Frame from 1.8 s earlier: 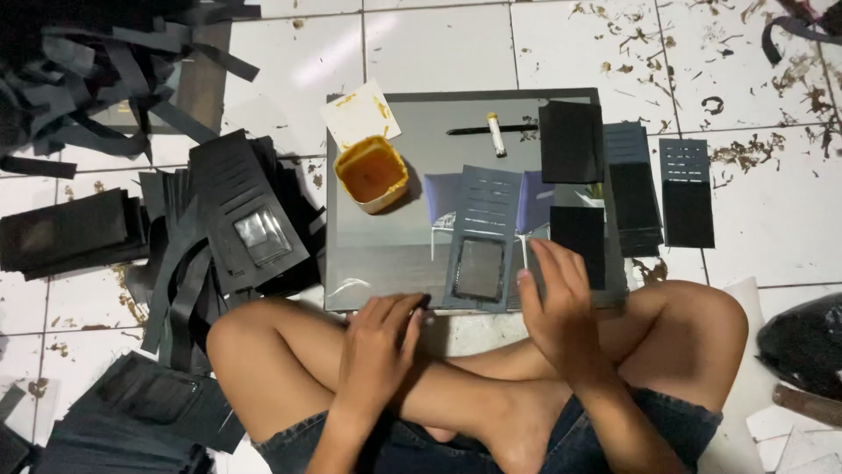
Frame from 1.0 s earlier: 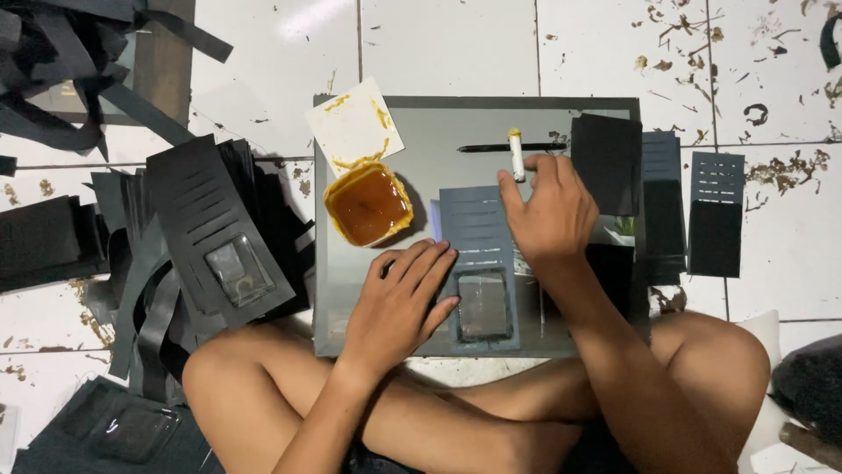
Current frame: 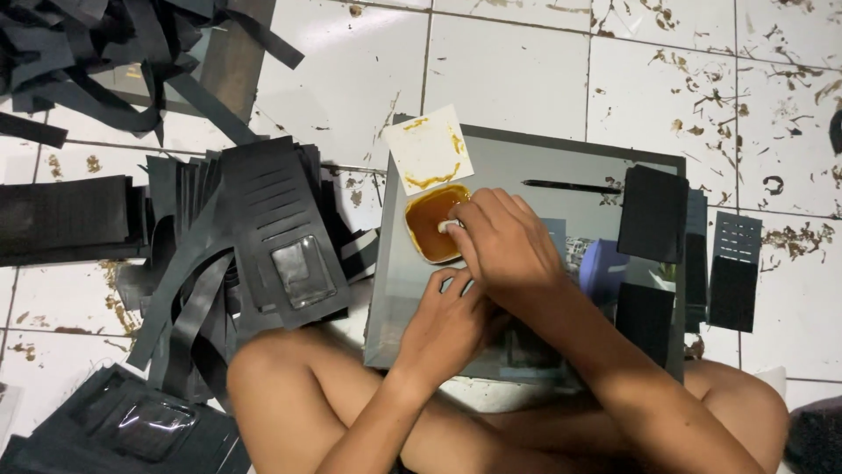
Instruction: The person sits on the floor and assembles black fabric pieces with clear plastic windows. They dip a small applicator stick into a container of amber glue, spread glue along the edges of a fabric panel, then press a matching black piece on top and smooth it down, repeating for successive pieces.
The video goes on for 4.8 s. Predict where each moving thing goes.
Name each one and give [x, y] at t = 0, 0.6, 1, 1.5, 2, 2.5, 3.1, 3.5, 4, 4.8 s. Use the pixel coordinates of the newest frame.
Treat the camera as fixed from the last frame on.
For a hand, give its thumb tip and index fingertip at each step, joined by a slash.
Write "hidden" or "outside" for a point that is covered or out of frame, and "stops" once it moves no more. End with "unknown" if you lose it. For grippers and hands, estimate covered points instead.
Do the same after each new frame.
white glue applicator stick: [451, 226] [501, 262] [618, 294] [577, 290] [548, 289] [519, 290] [516, 318] [527, 352] [464, 231] [515, 264]
left hand: [489, 316]/[490, 306] [501, 316]/[511, 284] [512, 320]/[511, 278] [510, 319]/[507, 271] [507, 317]/[504, 268] [504, 319]/[501, 269] [482, 303]/[504, 270] [486, 308]/[498, 265] [482, 306]/[501, 289] [485, 314]/[508, 280]
right hand: [447, 224]/[455, 218] [523, 244]/[513, 249] [642, 282]/[627, 292] [584, 293]/[588, 287] [551, 290]/[550, 285] [521, 297]/[517, 291] [519, 328]/[512, 322] [540, 369]/[535, 357] [469, 235]/[467, 225] [536, 244]/[528, 251]

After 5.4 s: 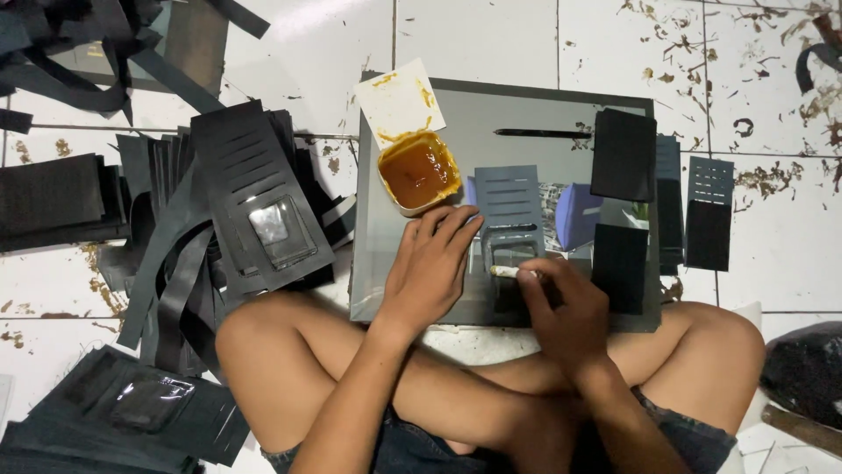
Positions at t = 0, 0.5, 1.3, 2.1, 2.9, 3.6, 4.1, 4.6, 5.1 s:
white glue applicator stick: [510, 273] [498, 288] [535, 286] [442, 175] [558, 236] [550, 266] [555, 319] [551, 333] [551, 288]
left hand: [464, 249]/[482, 221] [472, 249]/[480, 220] [471, 249]/[481, 221] [472, 261]/[474, 244] [483, 254]/[483, 222] [483, 258]/[484, 223] [483, 261]/[483, 227] [482, 260]/[481, 225] [481, 256]/[478, 221]
right hand: [517, 275]/[521, 268] [497, 293]/[497, 283] [556, 293]/[559, 277] [448, 166]/[446, 162] [569, 240]/[571, 232] [555, 267]/[554, 259] [561, 329]/[555, 332] [563, 349]/[563, 336] [564, 307]/[579, 282]

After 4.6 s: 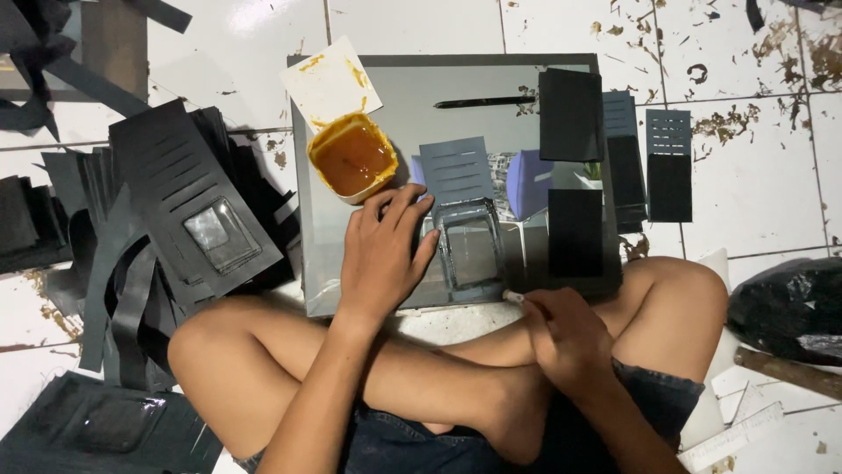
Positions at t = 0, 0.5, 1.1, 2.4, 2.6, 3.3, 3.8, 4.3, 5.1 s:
white glue applicator stick: [517, 299] [506, 254] [352, 163] [497, 205] [505, 262] [495, 291] [510, 288] [502, 284] [517, 287]
right hand: [530, 314]/[529, 301] [519, 272]/[532, 244] [345, 145]/[352, 140] [526, 184]/[515, 189] [527, 256]/[529, 247] [509, 296]/[508, 286] [525, 290]/[528, 285] [515, 293]/[515, 282] [532, 294]/[536, 284]

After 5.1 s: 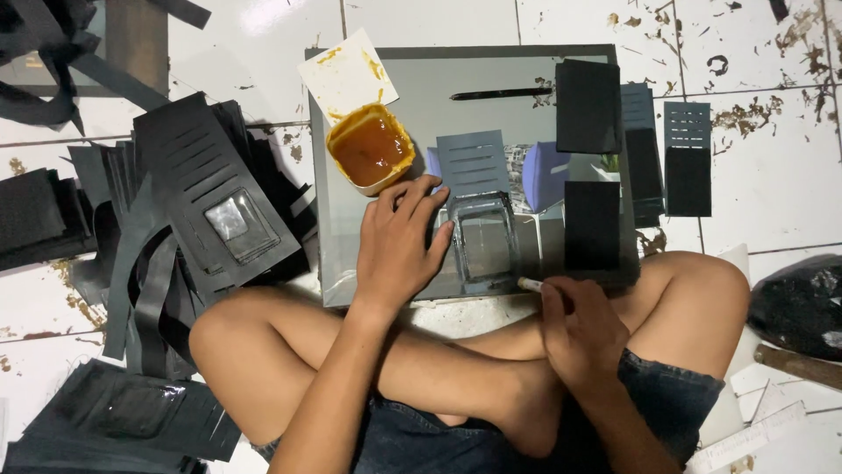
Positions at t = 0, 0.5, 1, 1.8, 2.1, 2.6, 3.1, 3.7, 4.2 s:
white glue applicator stick: [533, 284] [519, 285] [501, 285] [497, 291] [459, 316] [546, 285] [484, 294] [521, 286] [535, 257]
right hand: [548, 292]/[551, 282] [524, 294]/[518, 283] [508, 288]/[509, 286] [512, 299]/[514, 292] [472, 325]/[472, 318] [555, 311]/[561, 299] [497, 317]/[502, 306] [534, 313]/[541, 294] [540, 284]/[552, 262]

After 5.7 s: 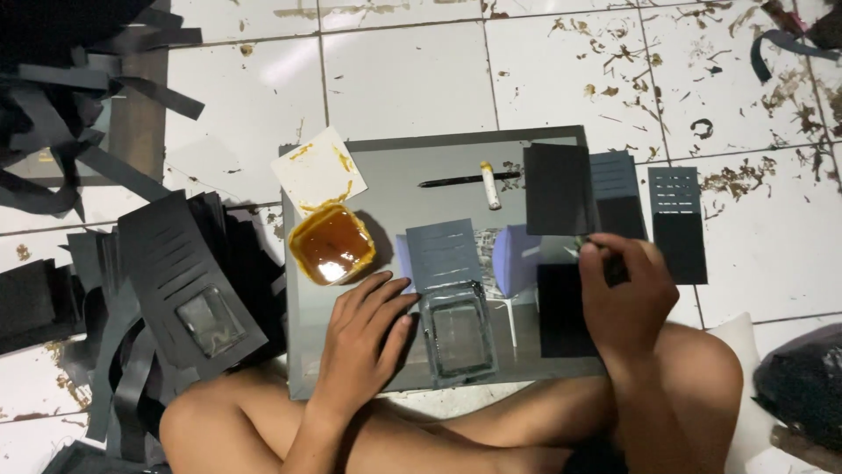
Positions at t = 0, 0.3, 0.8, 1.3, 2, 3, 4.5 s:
black rectangular fabric piece: [568, 309] [577, 320] [546, 402] [466, 431] [454, 349] [446, 334] [447, 337]
left hand: [411, 318]/[413, 297] [389, 352]/[395, 328] [454, 459]/[455, 444] [442, 433]/[465, 423] [424, 356]/[422, 350] [419, 329]/[414, 337] [425, 335]/[411, 342]
right hand: [591, 250]/[596, 242] [577, 319]/[608, 292] [544, 398]/[562, 385] [498, 423]/[498, 384] [488, 335]/[487, 328] [473, 313]/[479, 317] [469, 315]/[480, 320]

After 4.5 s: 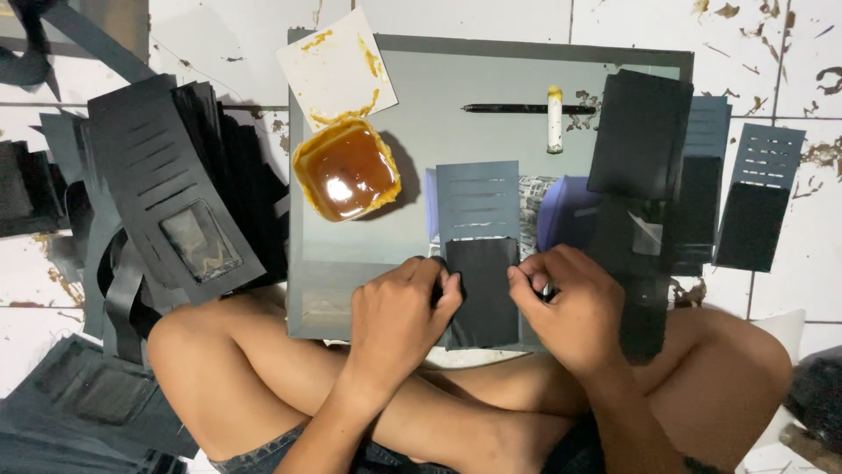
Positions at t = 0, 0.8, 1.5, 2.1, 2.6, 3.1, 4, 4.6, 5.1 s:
left hand: [455, 285]/[438, 289] [456, 282]/[453, 259] [426, 282]/[458, 252] [424, 280]/[456, 250] [424, 271]/[449, 241] [436, 274]/[444, 235] [440, 267]/[452, 234] [455, 263]/[450, 235] [449, 264]/[444, 232]
right hand: [511, 271]/[523, 278] [513, 272]/[514, 256] [517, 289]/[510, 268] [482, 304]/[465, 284] [479, 309]/[460, 283] [526, 300]/[507, 274] [468, 311]/[460, 281] [467, 313]/[452, 294] [474, 368]/[459, 341]

